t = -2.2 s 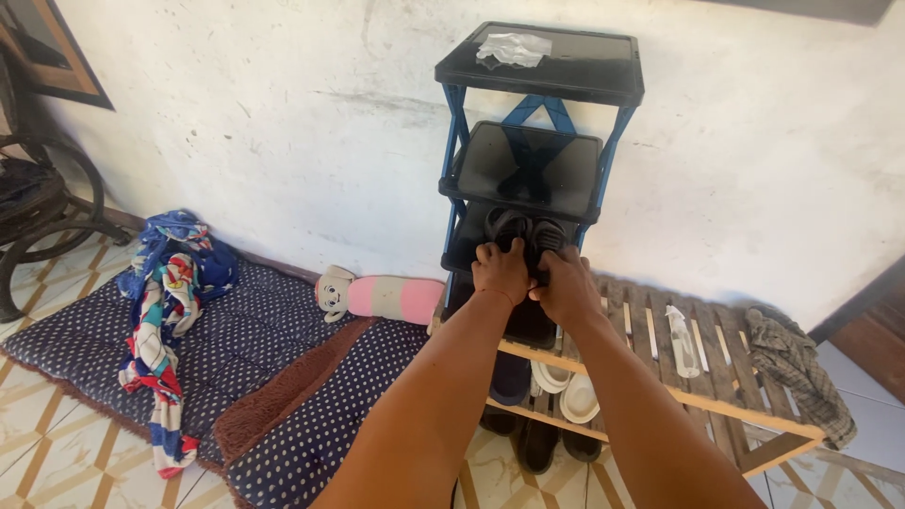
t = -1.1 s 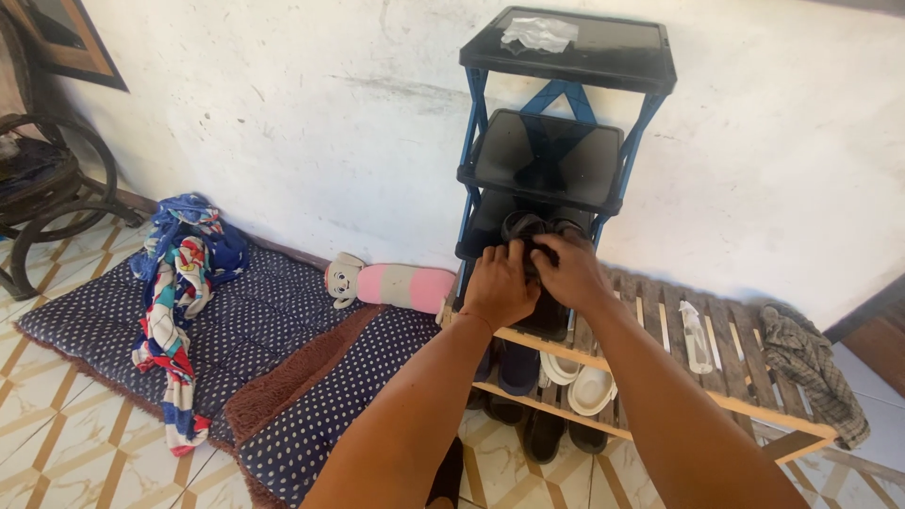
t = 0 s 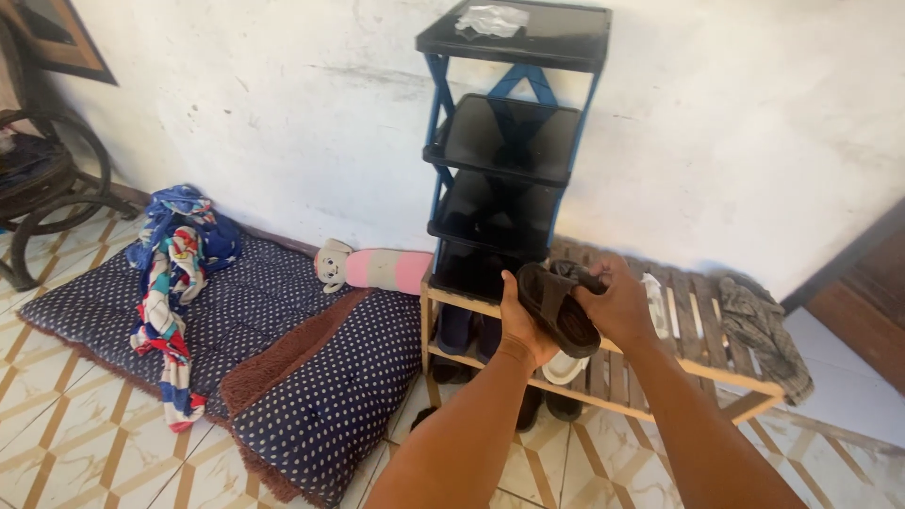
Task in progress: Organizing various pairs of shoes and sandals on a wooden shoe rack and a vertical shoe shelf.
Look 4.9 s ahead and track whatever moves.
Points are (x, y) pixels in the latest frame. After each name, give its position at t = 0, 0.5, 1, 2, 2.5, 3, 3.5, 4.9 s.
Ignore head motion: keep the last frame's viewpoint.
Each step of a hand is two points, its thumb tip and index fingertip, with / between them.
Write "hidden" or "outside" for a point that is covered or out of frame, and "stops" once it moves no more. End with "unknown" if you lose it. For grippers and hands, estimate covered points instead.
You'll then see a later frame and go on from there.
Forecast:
pair of small black sandals: (561, 304) (612, 415) (605, 445) (639, 468) outside outside outside outside
left hand: (498, 274)/(557, 270) (562, 359)/(612, 380) (567, 388)/(581, 413) (621, 455)/(597, 431) outside/(643, 478) outside (613, 504)/(616, 489) (458, 292)/(426, 246)
right hand: (577, 288)/(592, 274) (634, 399)/(623, 377) (624, 424)/(622, 409) (648, 472)/(650, 457) outside outside outside (527, 285)/(543, 248)

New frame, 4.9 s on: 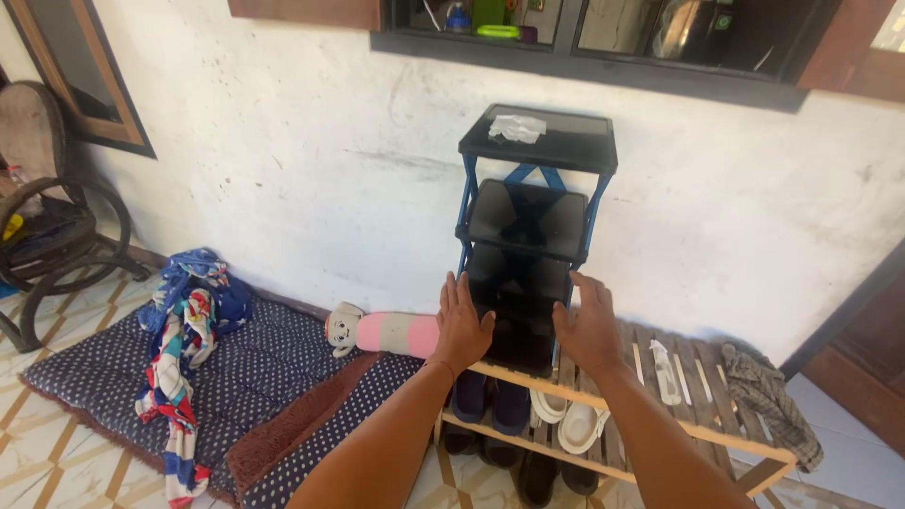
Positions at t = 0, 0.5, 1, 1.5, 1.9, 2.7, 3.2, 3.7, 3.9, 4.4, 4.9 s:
black and blue tiered shoe shelf: (526, 238) (526, 238) (526, 238) (530, 230) (531, 235) (547, 242) (541, 255) stops
pair of cream clogs: (568, 418) (568, 418) (568, 418) (568, 418) (568, 418) (568, 418) (568, 418) (568, 418) (568, 418) (553, 397) (550, 394)
left hand: (491, 317)/(462, 275) (526, 225)/(492, 170) (511, 284)/(490, 232) (483, 263)/(457, 250) (479, 277)/(466, 253) (500, 280)/(488, 258) (524, 345)/(515, 344) (553, 412)/(557, 377) (539, 416)/(547, 381) (546, 410)/(536, 398) (533, 387)/(512, 375)
right hand: (557, 306)/(570, 274) (562, 231)/(584, 185) (565, 278)/(574, 230) (543, 291)/(562, 276) (563, 286)/(566, 270) (585, 295)/(590, 283) (581, 349)/(585, 359) (565, 397)/(575, 374) (561, 406)/(570, 386) (557, 407)/(566, 400) (558, 402)/(562, 399)

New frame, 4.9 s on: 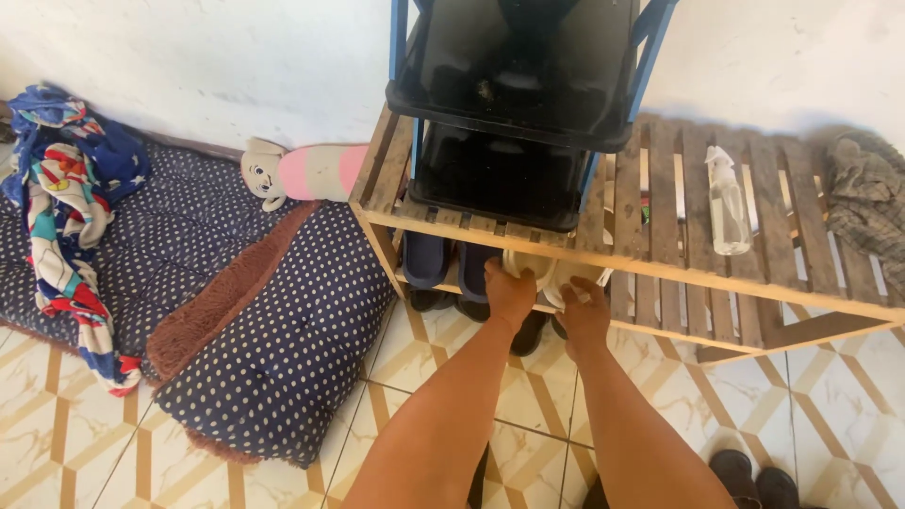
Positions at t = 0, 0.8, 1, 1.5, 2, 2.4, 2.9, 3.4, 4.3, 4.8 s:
pair of cream clogs: (552, 277) (556, 376) (551, 429) (521, 438) (521, 450) (527, 442) (628, 401) (680, 402) (846, 476) (838, 477)
left hand: (527, 271)/(496, 255) (526, 421)/(496, 401) (530, 458)/(491, 442) (510, 456)/(477, 445) (502, 469)/(469, 458) (518, 472)/(485, 447) (605, 413)/(575, 388) (663, 428)/(635, 392) (815, 492)/(791, 464) (748, 476)/(738, 451)
right hand: (562, 289)/(568, 281) (597, 454)/(596, 428) (592, 495)/(591, 464) (547, 472)/(549, 477) (508, 453)/(554, 443) (515, 443)/(516, 447) (619, 399)/(634, 390) (666, 419)/(661, 405) (831, 462)/(846, 464) (801, 484)/(842, 480)

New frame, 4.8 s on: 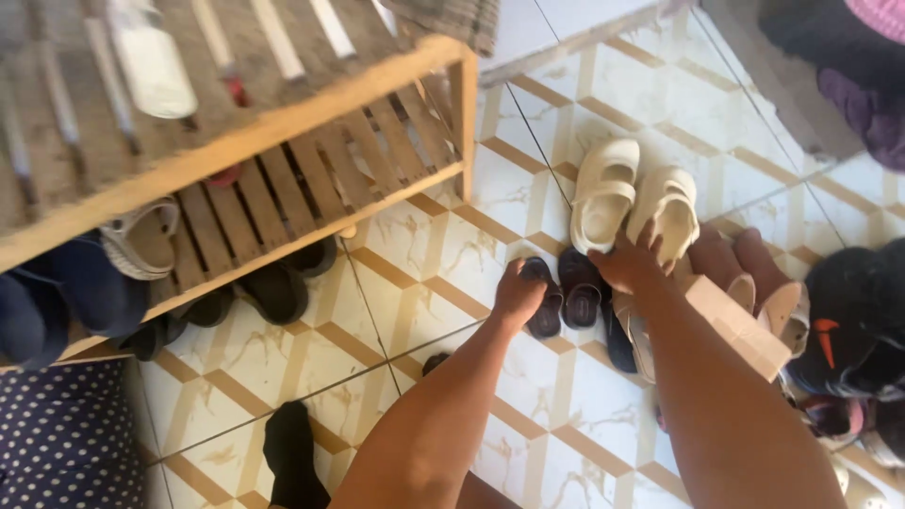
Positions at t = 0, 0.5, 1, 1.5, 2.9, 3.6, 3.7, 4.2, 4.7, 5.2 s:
pair of cream clogs: (633, 206) (620, 194) stops
pair of navy slides: (64, 300) (64, 300) (64, 300) (64, 300) (74, 300) (72, 301) (63, 302) (47, 338) (217, 403) (455, 307)
left hand: (541, 282)/(532, 260) (391, 338)/(374, 319) (168, 386)/(124, 386) (73, 366)/(25, 329) (64, 343)/outside (45, 344)/outside (42, 368)/outside (9, 460)/outside outside/(132, 462) outside/(449, 396)
right hand: (588, 252)/(619, 221) (502, 275)/(518, 240) (243, 321)/(239, 286) (90, 367)/(49, 324) (68, 366)/(13, 269) (56, 368)/outside (54, 383)/(1, 296) outside/(12, 358) (164, 456)/(186, 442) (455, 395)/(483, 360)

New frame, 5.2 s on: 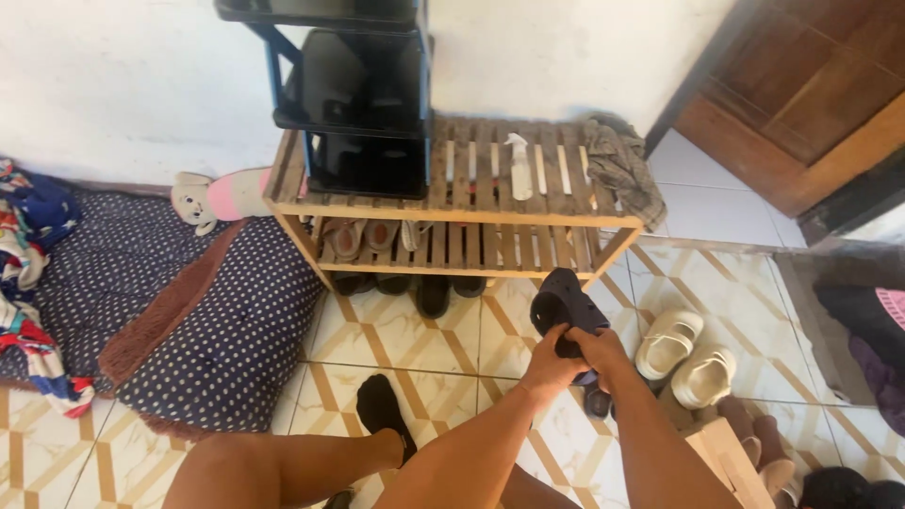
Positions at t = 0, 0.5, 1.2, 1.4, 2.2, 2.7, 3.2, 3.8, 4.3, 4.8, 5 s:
pair of navy slides: (568, 314) (675, 330) (729, 369) (723, 377) (731, 404) stops
pair of brown strappy sandals: (362, 236) (362, 236) (362, 236) (362, 236) (362, 236) (362, 236) (362, 236) (362, 236) (371, 237) (374, 252) (376, 251)
left hand: (590, 365)/(570, 324) (693, 391)/(673, 360) (702, 416)/(691, 390) (704, 419)/(695, 397) (564, 366)/(560, 346) (420, 300)/(406, 274) (367, 277)/(350, 241) (373, 272)/(358, 234) (373, 267)/(367, 246) (356, 256)/(345, 259) (361, 264)/(360, 263)
right hand: (568, 331)/(580, 335) (673, 352)/(705, 354) (704, 386)/(752, 392) (698, 386)/(738, 400) (664, 366)/(725, 391) (526, 287)/(563, 278) (369, 273)/(377, 242) (377, 272)/(377, 235) (379, 272)/(381, 246) (390, 262)/(406, 286) (389, 266)/(398, 269)

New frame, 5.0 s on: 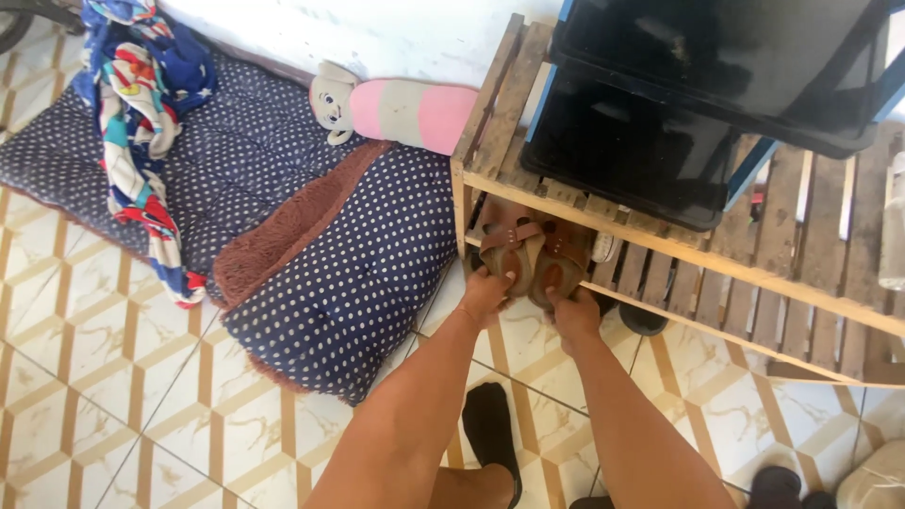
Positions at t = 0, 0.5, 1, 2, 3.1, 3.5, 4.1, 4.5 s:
pair of brown strappy sandals: (534, 254) (535, 267) (554, 298) (757, 464) outside outside outside outside
left hand: (513, 272)/(509, 265) (500, 284)/(509, 283) (549, 335)/(548, 322) outside/(744, 485) outside outside (761, 502)/(750, 496) (627, 407)/(620, 412)
right hand: (548, 285)/(554, 288) (555, 289)/(574, 295) (595, 332)/(580, 324) (746, 486)/(720, 474) outside outside outside (768, 466)/(765, 455)

